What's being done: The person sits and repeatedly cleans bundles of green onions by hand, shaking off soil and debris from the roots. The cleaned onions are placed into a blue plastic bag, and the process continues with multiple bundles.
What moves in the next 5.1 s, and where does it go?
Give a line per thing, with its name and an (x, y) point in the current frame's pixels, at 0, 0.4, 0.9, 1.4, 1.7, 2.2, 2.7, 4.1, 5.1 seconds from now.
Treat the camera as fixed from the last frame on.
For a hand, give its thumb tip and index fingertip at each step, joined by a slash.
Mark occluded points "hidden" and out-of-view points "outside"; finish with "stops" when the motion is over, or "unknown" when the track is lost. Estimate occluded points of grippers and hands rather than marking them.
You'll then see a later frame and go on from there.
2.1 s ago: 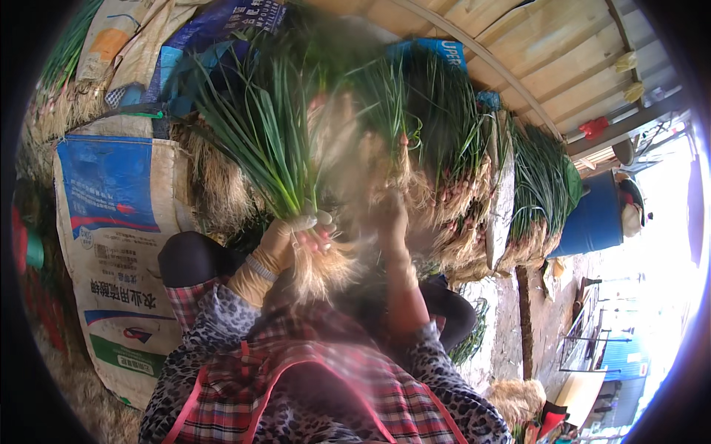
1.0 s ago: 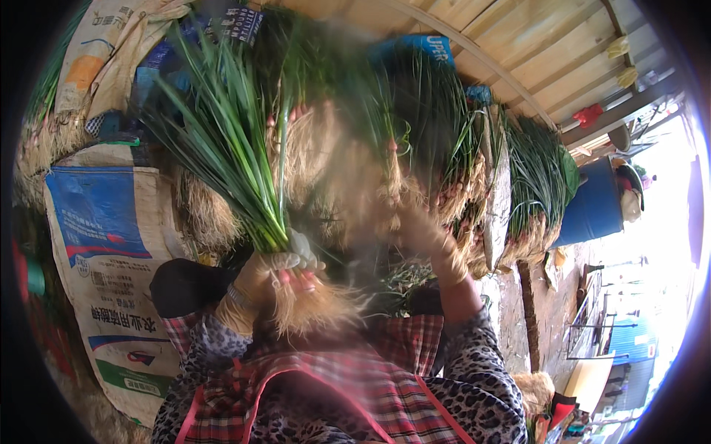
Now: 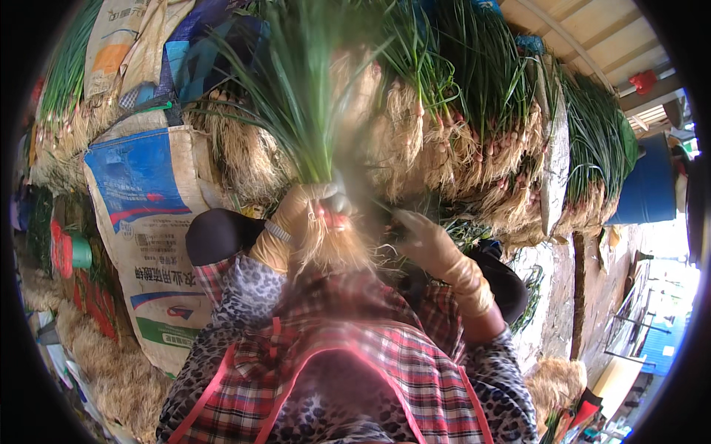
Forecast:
bunch of green onions: (311, 144) (313, 145) (250, 127) (291, 134) (301, 139) (313, 138) (311, 148) (314, 151) (325, 140)
left hand: (331, 185)/(334, 189) (347, 180)/(353, 181) (324, 162)/(324, 151) (327, 178)/(336, 169) (331, 189)/(344, 172) (347, 187)/(355, 180) (347, 194)/(354, 184) (344, 192)/(354, 181) (349, 186)/(360, 189)
right hand: (397, 240)/(395, 205) (368, 200)/(381, 176) (420, 212)/(416, 191) (406, 183)/(404, 179) (450, 122)/(446, 114) (428, 139)/(426, 140) (419, 176)/(424, 170) (409, 154)/(409, 145) (443, 141)/(447, 128)

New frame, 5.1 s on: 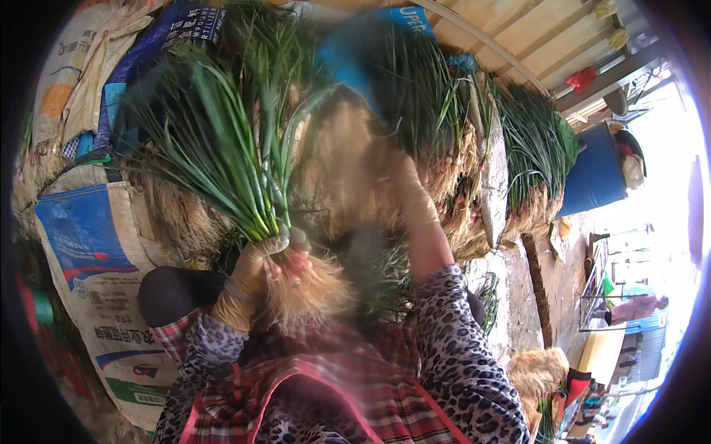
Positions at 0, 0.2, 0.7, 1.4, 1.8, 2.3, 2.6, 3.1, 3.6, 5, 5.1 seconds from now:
bunch of green onions: (250, 194) (253, 208) (246, 213) (251, 205) (267, 204) (267, 195) (270, 207) (267, 209) (274, 202) outside hidden
left hand: (279, 239)/(291, 239) (288, 246)/(305, 248) (283, 260)/(287, 256) (285, 251)/(291, 258) (297, 252)/(302, 248) (309, 254)/(311, 238) (307, 250)/(309, 239) (299, 253)/(305, 248) (310, 253)/(310, 242) outside unknown
right hand: (368, 175)/(371, 161) (330, 270)/(323, 255) (296, 224)/(288, 217) (301, 225)/(293, 218) (335, 288)/(330, 272) (276, 225)/(282, 211) (306, 275)/(309, 274) (297, 259)/(292, 252) (308, 249)/(312, 245) (436, 261)/(441, 255) (408, 289)/(406, 294)

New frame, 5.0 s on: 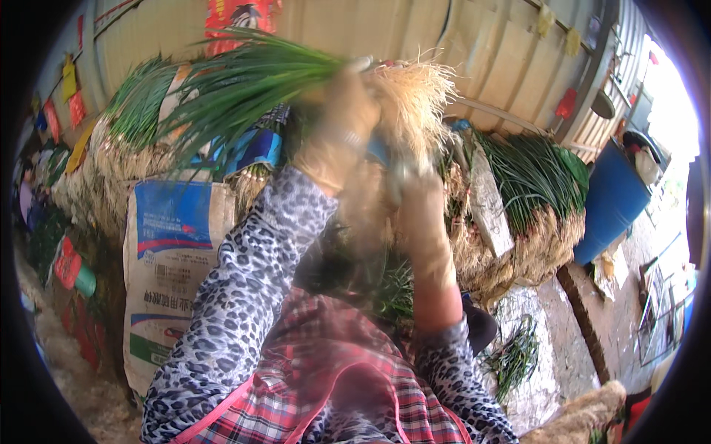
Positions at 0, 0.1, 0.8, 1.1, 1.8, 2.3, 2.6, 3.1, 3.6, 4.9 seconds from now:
bunch of green onions: (300, 75) (277, 70) (212, 98) (192, 152) (126, 268) (196, 365) (195, 351) (193, 358) (179, 341) (191, 298)
light blue plastic bag: (380, 150) (380, 150) (380, 150) (380, 150) (380, 150) (380, 150) (380, 150) (380, 150) (380, 150) (391, 117)
left hand: (363, 59)/(367, 59) (345, 45)/(351, 46) (284, 58)/(299, 61) (271, 88)/(275, 89) (167, 261)/(172, 251) (229, 368)/(232, 367) (242, 363)/(245, 362) (220, 366)/(219, 370) (182, 324)/(185, 314) (362, 155)/(366, 152)
right hand: (388, 183)/(388, 177) (386, 218)/(383, 219) (352, 209)/(347, 193) (284, 132)/(281, 122) (278, 160)/(273, 158) (299, 172)/(300, 174) (332, 170)/(332, 172) (369, 250)/(361, 243) (362, 201)/(345, 187) (423, 182)/(438, 160)

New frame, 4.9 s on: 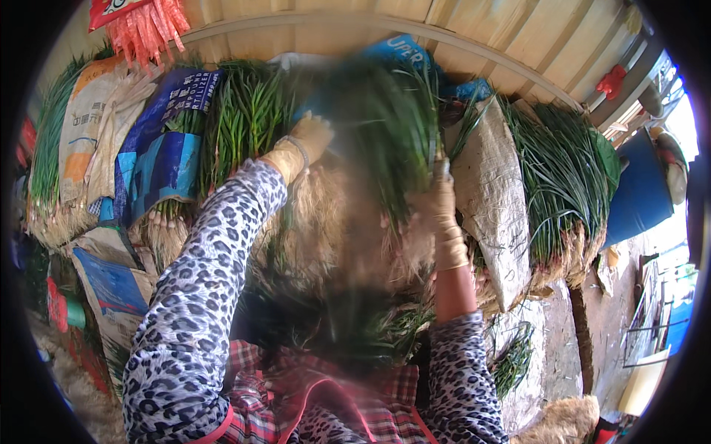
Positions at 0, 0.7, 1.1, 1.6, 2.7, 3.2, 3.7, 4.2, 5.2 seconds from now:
bunch of green onions: hidden hidden hidden (353, 263) (232, 267) (269, 280) (256, 280) (234, 302) (227, 222)
light blue plastic bag: (361, 78) (270, 153) (273, 173) stops
loose heap of green onions: (402, 155) (383, 175) (378, 190) stops
left hand: (318, 141)/(325, 133) (266, 218)/(264, 214) (278, 353)/(288, 326) (334, 310)/(340, 293) (253, 288)/(288, 288) (300, 313)/(312, 308) (279, 312)/(292, 326) (246, 347)/(253, 359) (260, 245)/(283, 241)
right hand: (413, 190)/(438, 153) (412, 167)/(433, 128) (374, 257)/(382, 252) (376, 293)/(373, 286) (367, 294)/(369, 288) (344, 296)/(339, 301) (304, 300)/(298, 288) (315, 309)/(314, 302) (375, 243)/(376, 240)

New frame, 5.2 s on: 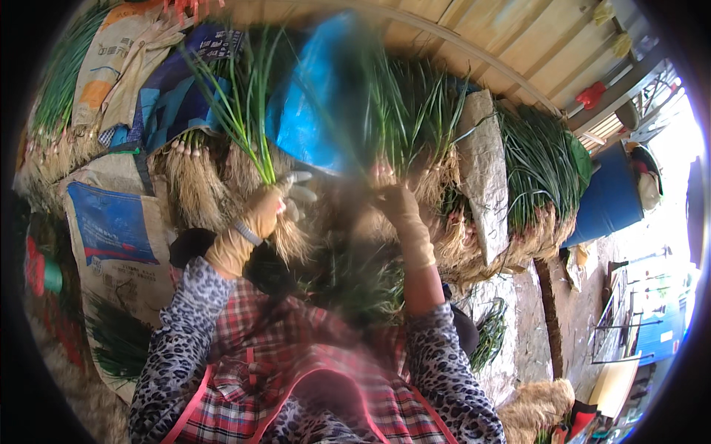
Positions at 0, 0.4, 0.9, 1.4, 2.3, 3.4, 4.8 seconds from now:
bunch of green onions: (258, 153) (283, 198) (276, 196) (273, 195) (285, 176) (283, 185) (294, 178)
left hand: (288, 175)/(306, 177) (312, 219)/(321, 226) (288, 204)/(302, 229) (290, 212)/(303, 230) (307, 191)/(316, 202) (305, 206)/(314, 224) (330, 209)/(335, 206)
right hand: (382, 190)/(381, 189) (333, 217)/(325, 210) (302, 225)/(300, 210) (326, 207)/(326, 200) (285, 289)/(285, 260) (283, 259)/(285, 254) (350, 208)/(351, 194)

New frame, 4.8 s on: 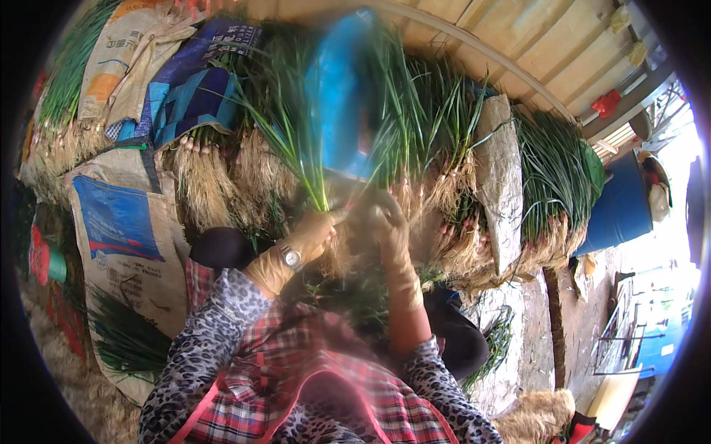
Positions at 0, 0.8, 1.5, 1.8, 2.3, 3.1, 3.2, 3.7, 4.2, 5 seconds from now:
bunch of green onions: (311, 178) (312, 179) (266, 162) (285, 172) (263, 164) (301, 187) (292, 186) (288, 184) (285, 186) (292, 185)
left hand: (346, 211)/(352, 208) (342, 206)/(354, 209) (296, 184)/(311, 195) (325, 209)/(332, 206) (294, 196)/(308, 185) (320, 219)/(324, 220) (315, 219)/(320, 220) (296, 211)/(298, 224) (296, 213)/(290, 230) (327, 213)/(337, 206)
right hand: (368, 211)/(369, 197) (348, 229)/(346, 216) (343, 227)/(341, 209) (386, 212)/(390, 199) (390, 213)/(392, 207) (343, 240)/(343, 230) (352, 213)/(350, 199) (331, 204)/(336, 170) (346, 192)/(340, 184) (393, 274)/(400, 255)

